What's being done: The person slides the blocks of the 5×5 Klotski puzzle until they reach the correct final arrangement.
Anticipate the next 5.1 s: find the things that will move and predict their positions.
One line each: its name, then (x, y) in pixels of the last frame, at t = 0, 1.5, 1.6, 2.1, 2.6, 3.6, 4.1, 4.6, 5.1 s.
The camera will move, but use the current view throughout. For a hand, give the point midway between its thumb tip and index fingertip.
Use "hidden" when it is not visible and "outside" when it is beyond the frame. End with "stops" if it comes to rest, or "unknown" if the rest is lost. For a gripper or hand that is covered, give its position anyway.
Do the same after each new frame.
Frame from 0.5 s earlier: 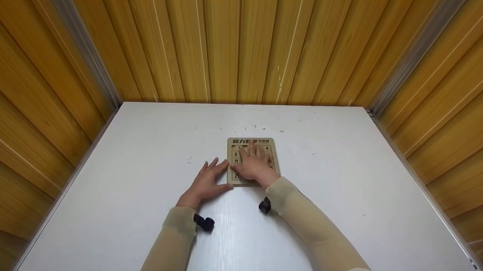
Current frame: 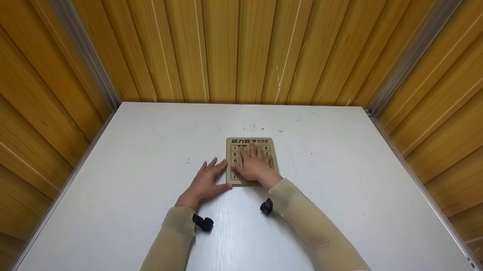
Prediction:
right hand: (240, 157) (247, 157) (249, 157) (246, 158) (249, 157) (251, 158) (260, 164) (259, 160) (262, 169)

